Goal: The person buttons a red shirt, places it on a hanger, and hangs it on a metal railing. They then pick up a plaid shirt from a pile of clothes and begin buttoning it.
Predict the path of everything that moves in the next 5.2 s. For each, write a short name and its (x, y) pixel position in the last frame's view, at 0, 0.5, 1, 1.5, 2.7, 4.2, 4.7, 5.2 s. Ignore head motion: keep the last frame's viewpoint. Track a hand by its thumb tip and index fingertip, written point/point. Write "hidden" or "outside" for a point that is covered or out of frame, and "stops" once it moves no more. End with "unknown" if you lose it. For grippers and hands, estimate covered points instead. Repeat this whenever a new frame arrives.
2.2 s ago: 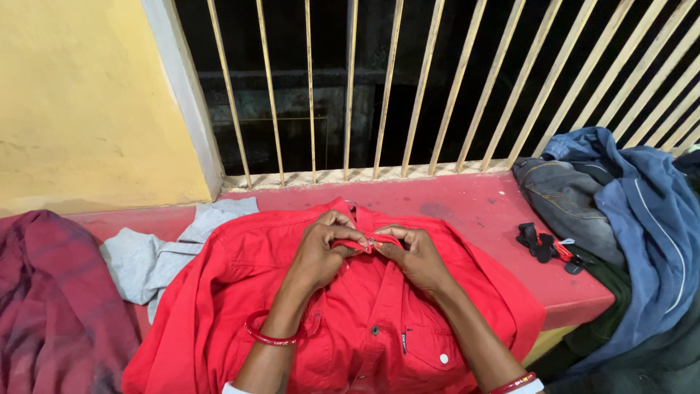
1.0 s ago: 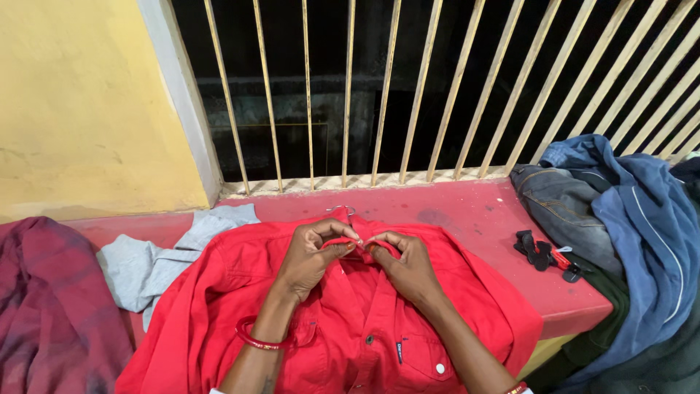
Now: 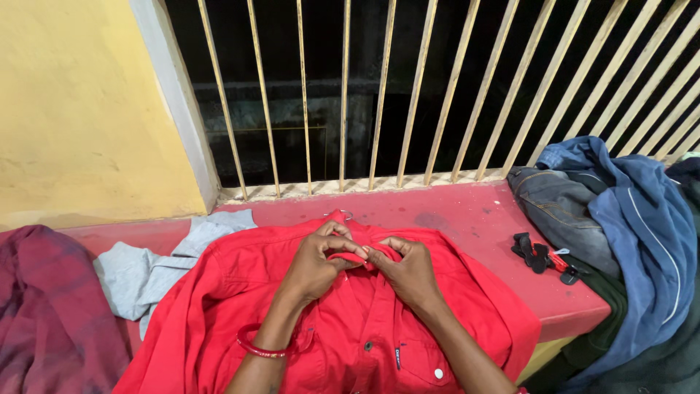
left hand: (358, 265)/(365, 252) (358, 261)/(359, 249) (357, 259)/(353, 247) (359, 260)/(363, 239) (356, 258)/(359, 248) (360, 259)/(358, 247) (361, 260)/(358, 250) (356, 261)/(357, 241)

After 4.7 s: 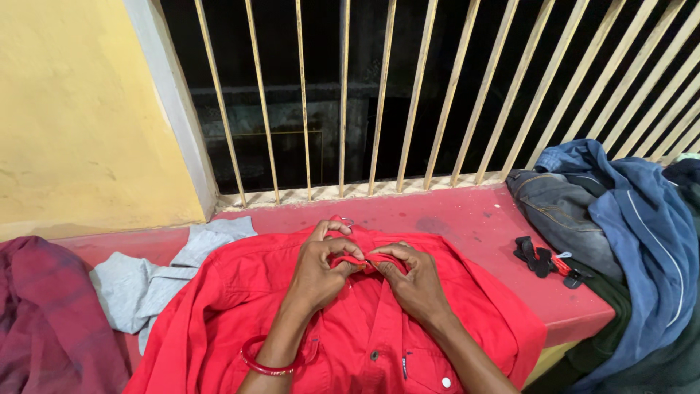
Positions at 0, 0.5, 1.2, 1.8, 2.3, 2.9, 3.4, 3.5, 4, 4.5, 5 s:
red shirt: (350, 322) (352, 321) (350, 322) (352, 321) (349, 326) (346, 322) (349, 313) (349, 311) (353, 318) (350, 325) (346, 297)
left hand: (363, 267)/(359, 256) (358, 268)/(358, 247) (358, 264)/(358, 254) (355, 262)/(353, 253) (354, 265)/(353, 258) (353, 265)/(351, 261) (337, 233)/(330, 239) (337, 230)/(328, 232) (345, 232)/(328, 220) (345, 225)/(333, 220) (340, 228)/(334, 223)
right hand: (378, 263)/(372, 255) (369, 270)/(373, 255) (368, 266)/(365, 257) (370, 264)/(365, 253) (367, 265)/(362, 255) (360, 272)/(356, 262) (377, 237)/(375, 243) (377, 226)/(376, 228) (367, 220)/(364, 221) (374, 211)/(374, 199) (355, 219)/(361, 199)

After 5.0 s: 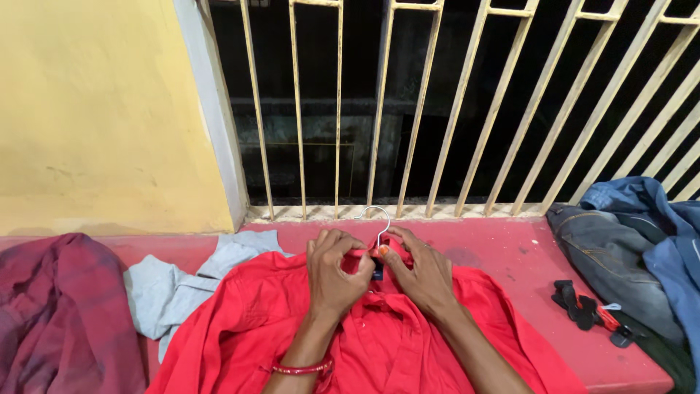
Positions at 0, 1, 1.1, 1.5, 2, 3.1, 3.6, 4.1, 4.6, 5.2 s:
red shirt: (366, 334) (368, 343) (368, 340) (374, 338) (374, 343) (376, 336) (382, 331) (376, 340) (373, 334) (440, 387)
red hanger with metal hook: (378, 241) (377, 245) (381, 245) (391, 245) (385, 250) (374, 240) (375, 240) (375, 245) (388, 234) (518, 181)
left hand: (366, 256)/(359, 250) (369, 256)/(359, 259) (365, 253)/(356, 256) (357, 250)/(352, 243) (371, 263)/(371, 236) (353, 246)/(350, 240) (350, 248)/(351, 240) (352, 251)/(351, 244) (315, 257)/(309, 225) (288, 211)/(260, 200)
right hand: (382, 248)/(390, 226) (392, 236)/(387, 244) (393, 235)/(391, 241) (422, 229)/(412, 230) (413, 253)/(410, 249) (496, 271)/(497, 253) (520, 264)/(527, 284) (432, 262)/(437, 249) (459, 244)/(460, 247) (611, 217)/(595, 216)

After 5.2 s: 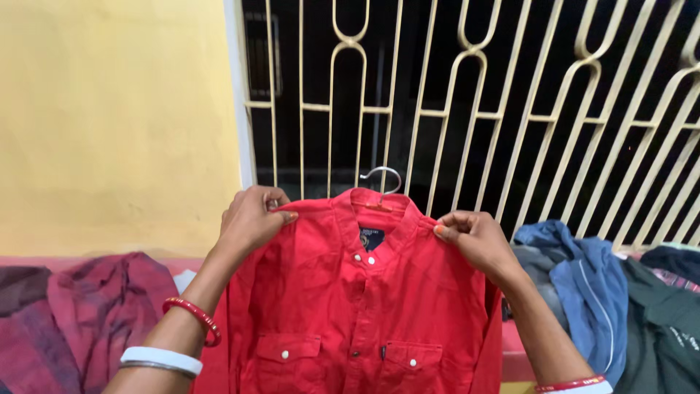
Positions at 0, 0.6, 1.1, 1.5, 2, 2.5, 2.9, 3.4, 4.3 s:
red shirt: (359, 306) (374, 331) (341, 330) (326, 347) (351, 359) (419, 373) (443, 386) (416, 390) (364, 351)
red hanger with metal hook: (380, 205) (405, 183) (387, 198) (370, 215) (382, 213) (447, 233) (464, 244) (483, 237) (392, 241)
left hand: (295, 216)/(284, 213) (265, 193)/(270, 178) (248, 208)/(259, 195) (237, 229)/(239, 222) (236, 227)/(257, 209) (248, 307)/(275, 281) (269, 286)/(261, 284) (242, 237)/(236, 263) (313, 246)/(313, 252)
right hand: (438, 229)/(438, 231) (494, 216)/(491, 227) (473, 243)/(470, 244) (453, 253)/(458, 264) (481, 262)/(479, 270) (563, 269)/(556, 281) (593, 292)/(575, 293) (608, 284)/(599, 287) (535, 322)/(526, 295)

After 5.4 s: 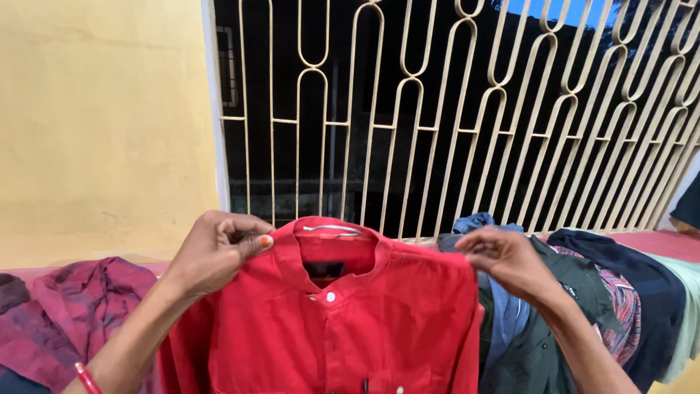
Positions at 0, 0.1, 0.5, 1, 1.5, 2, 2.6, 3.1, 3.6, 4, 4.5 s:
red shirt: (330, 326) (329, 326) (337, 337) (372, 345) (360, 356) (354, 358) (369, 356) (390, 349) (410, 336) (387, 342) (371, 362)
red hanger with metal hook: (331, 234) (329, 241) (360, 264) (385, 261) (378, 259) (380, 266) (398, 264) (415, 265) (445, 256) (438, 259) (385, 280)
left hand: (271, 240)/(276, 240) (271, 245)/(277, 244) (294, 262)/(294, 260) (280, 283)/(280, 283) (334, 254)/(334, 251) (333, 254)/(331, 257) (304, 285)/(298, 279) (276, 308)/(290, 285) (279, 290)/(287, 286) (264, 260)/(275, 252) (339, 293)/(331, 281)
right hand: (467, 261)/(458, 250) (452, 273)/(452, 252) (409, 281)/(410, 284) (435, 262)/(444, 281) (417, 259)/(410, 266) (413, 245)/(420, 268) (420, 269)/(415, 271) (436, 270)/(432, 276) (465, 265)/(457, 263) (459, 267)/(448, 265) (405, 283)/(403, 292)

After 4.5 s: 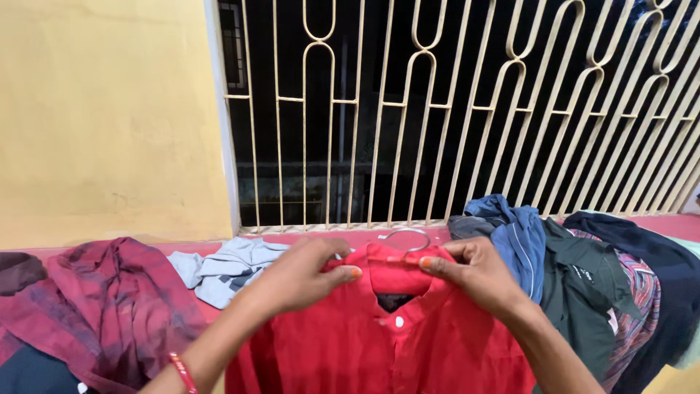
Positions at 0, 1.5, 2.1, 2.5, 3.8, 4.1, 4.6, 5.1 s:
red shirt: (388, 339) (351, 291) (412, 269) (387, 269) (504, 295) (615, 288) outside outside
red hanger with metal hook: (404, 258) (360, 162) (410, 118) (401, 135) (524, 181) (647, 181) outside outside
left hand: (357, 271)/(348, 258) (314, 166)/(309, 167) (268, 175)/(299, 100) (294, 163)/(309, 157) (434, 187)/(424, 176) (527, 172)/(537, 163) outside outside
right hand: (424, 262)/(421, 271) (440, 189)/(445, 197) (584, 160)/(563, 128) (554, 183)/(537, 168) (657, 231)/(657, 233) outside outside outside

